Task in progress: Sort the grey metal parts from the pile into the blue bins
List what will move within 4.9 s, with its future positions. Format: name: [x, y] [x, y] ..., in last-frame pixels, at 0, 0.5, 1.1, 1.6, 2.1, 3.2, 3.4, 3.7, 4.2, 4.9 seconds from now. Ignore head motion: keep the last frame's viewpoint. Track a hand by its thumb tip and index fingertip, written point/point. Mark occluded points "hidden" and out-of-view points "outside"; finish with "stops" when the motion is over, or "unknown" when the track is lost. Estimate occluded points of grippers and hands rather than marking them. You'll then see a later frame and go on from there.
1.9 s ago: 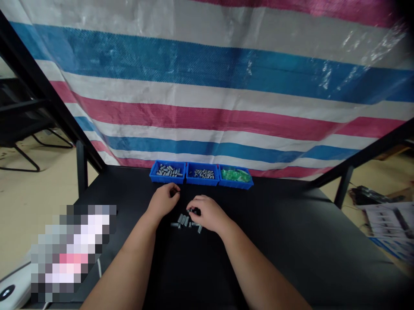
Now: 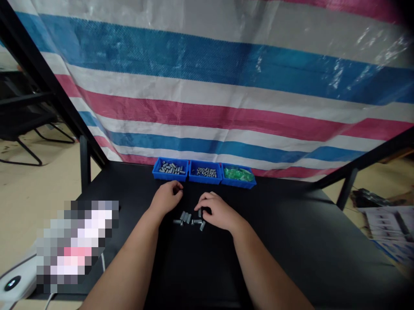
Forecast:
grey metal tube: [202, 226] [202, 226] [202, 226] [204, 206] hidden hidden hidden hidden hidden hidden
grey metal tube: [197, 221] [197, 221] [197, 221] [197, 221] [197, 221] [205, 212] [177, 181] hidden hidden hidden
grey metal tube: [189, 219] [189, 219] [189, 219] [189, 219] [189, 219] [189, 219] [189, 219] [189, 219] [191, 209] hidden
right hand: [204, 209]/[194, 208] [202, 210]/[198, 211] [197, 208]/[194, 205] [206, 211]/[201, 212] [193, 198]/[190, 180] [200, 218]/[202, 219] [194, 204]/[190, 189] [194, 215]/[188, 208] [193, 214]/[193, 212] [193, 201]/[191, 194]

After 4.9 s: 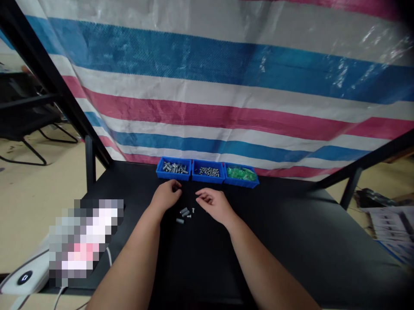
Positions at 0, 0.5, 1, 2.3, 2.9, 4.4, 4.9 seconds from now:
grey metal tube: [180, 221] [180, 221] [180, 221] [180, 221] [180, 221] [180, 221] [193, 216]
grey metal tube: [184, 211] [184, 211] [184, 211] [184, 211] [206, 211] hidden hidden
right hand: [197, 200]/[194, 193] [197, 213]/[199, 215] [198, 208]/[193, 203] [192, 203]/[186, 191] [205, 215]/[202, 215] [200, 204]/[197, 194] [194, 219]/[188, 221]

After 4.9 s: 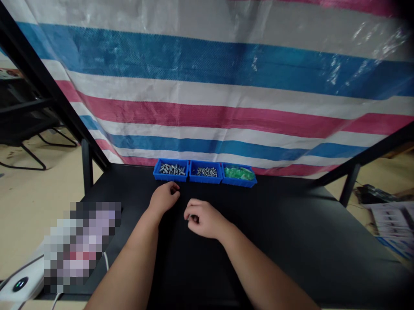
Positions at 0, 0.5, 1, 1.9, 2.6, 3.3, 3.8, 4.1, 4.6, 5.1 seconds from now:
blue plastic bin: [171, 171] [171, 171] [171, 171] [170, 171] [176, 195] [179, 197] [184, 195] [186, 193] [192, 194] [189, 193]
blue plastic bin: [206, 172] [206, 172] [205, 173] [217, 214] [224, 208] [245, 207] stops
pile of grey metal tubes: [172, 170] [172, 170] [172, 170] [171, 170] [179, 197] [180, 199] [183, 196] [182, 196] [185, 201] [185, 204]
pile of small silver screws: [207, 172] [207, 172] [205, 172] [219, 213] [227, 210] [247, 208] stops
left hand: [177, 193]/[179, 190] [177, 193]/[179, 190] [146, 210]/[137, 195] [176, 203]/[174, 181] [178, 210]/[178, 204] [165, 202]/[159, 200] [165, 201]/[164, 204] [167, 203]/[166, 203] [175, 210]/[174, 211] [178, 214]/[170, 198]
right hand: [191, 220]/[185, 223] [191, 196]/[190, 184] [209, 189]/[209, 174] [229, 229]/[232, 222] [235, 223]/[237, 223] [245, 224]/[259, 220] [196, 242]/[203, 225] [176, 213]/[185, 192] [181, 213]/[189, 192] [184, 213]/[190, 194]

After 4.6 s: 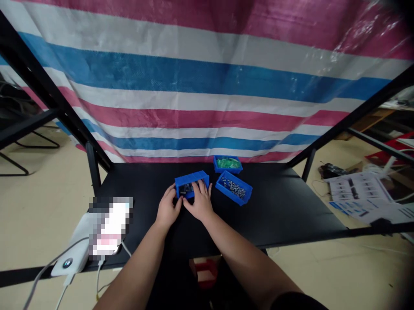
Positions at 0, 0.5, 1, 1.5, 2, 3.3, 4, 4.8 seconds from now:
blue plastic bin: [192, 183] [191, 184] [194, 188] [196, 189] [198, 188] [192, 188] [178, 186] [172, 180]
pile of grey metal tubes: [187, 189] [188, 193] [191, 195] hidden hidden [188, 209] [188, 207] [189, 206]
left hand: [181, 197]/[179, 198] [183, 200]/[175, 188] [186, 204]/[178, 186] [187, 205]/[179, 187] [188, 205]/[181, 188] [185, 201]/[173, 185] [175, 193]/[159, 184] unknown
right hand: [185, 198]/[190, 181] [188, 199]/[191, 183] [188, 200]/[193, 182] [187, 199]/[195, 182] [189, 198]/[194, 184] [190, 196]/[191, 188] [190, 199]/[189, 196] [192, 198]/[190, 194]

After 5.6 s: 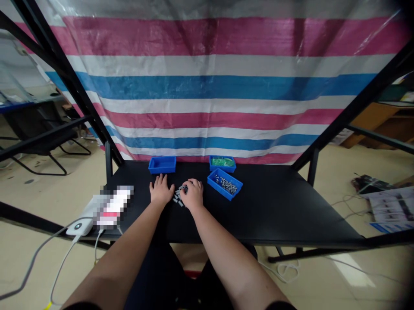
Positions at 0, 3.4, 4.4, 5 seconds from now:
pile of grey metal tubes: [180, 195] [181, 194] [192, 189] [203, 194]
left hand: [172, 184]/[167, 174] [159, 243]/[150, 256] [197, 196]/[194, 173] [205, 207]/[208, 186]
right hand: [184, 189]/[182, 186] [187, 189]/[186, 188] [226, 192]/[240, 181] [226, 192]/[243, 181]

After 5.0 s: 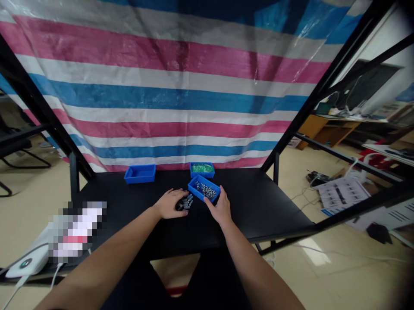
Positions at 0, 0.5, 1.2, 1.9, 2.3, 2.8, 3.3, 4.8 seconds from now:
blue plastic bin: [204, 189] [207, 191] [196, 193] [189, 194] [186, 195] [183, 195] [175, 193] [176, 194]
pile of grey metal tubes: [184, 202] [176, 205] [184, 203] [183, 205] [183, 206] [183, 208] [174, 205] [177, 212]
pile of small silver screws: [206, 190] [210, 192] [198, 194] [189, 196] [186, 198] [179, 204] [172, 201] [174, 213]
left hand: [186, 215]/[189, 193] [192, 207]/[196, 200] [186, 212]/[181, 193] [188, 213]/[181, 194] [189, 215]/[180, 190] [188, 215]/[179, 190] [182, 212]/[168, 188] [183, 218]/[183, 201]
right hand: [206, 197]/[221, 185] [206, 200]/[223, 185] [199, 206]/[214, 186] [197, 211]/[206, 189] [194, 213]/[201, 193] [193, 213]/[200, 193] [187, 211]/[193, 192] [188, 208]/[190, 194]

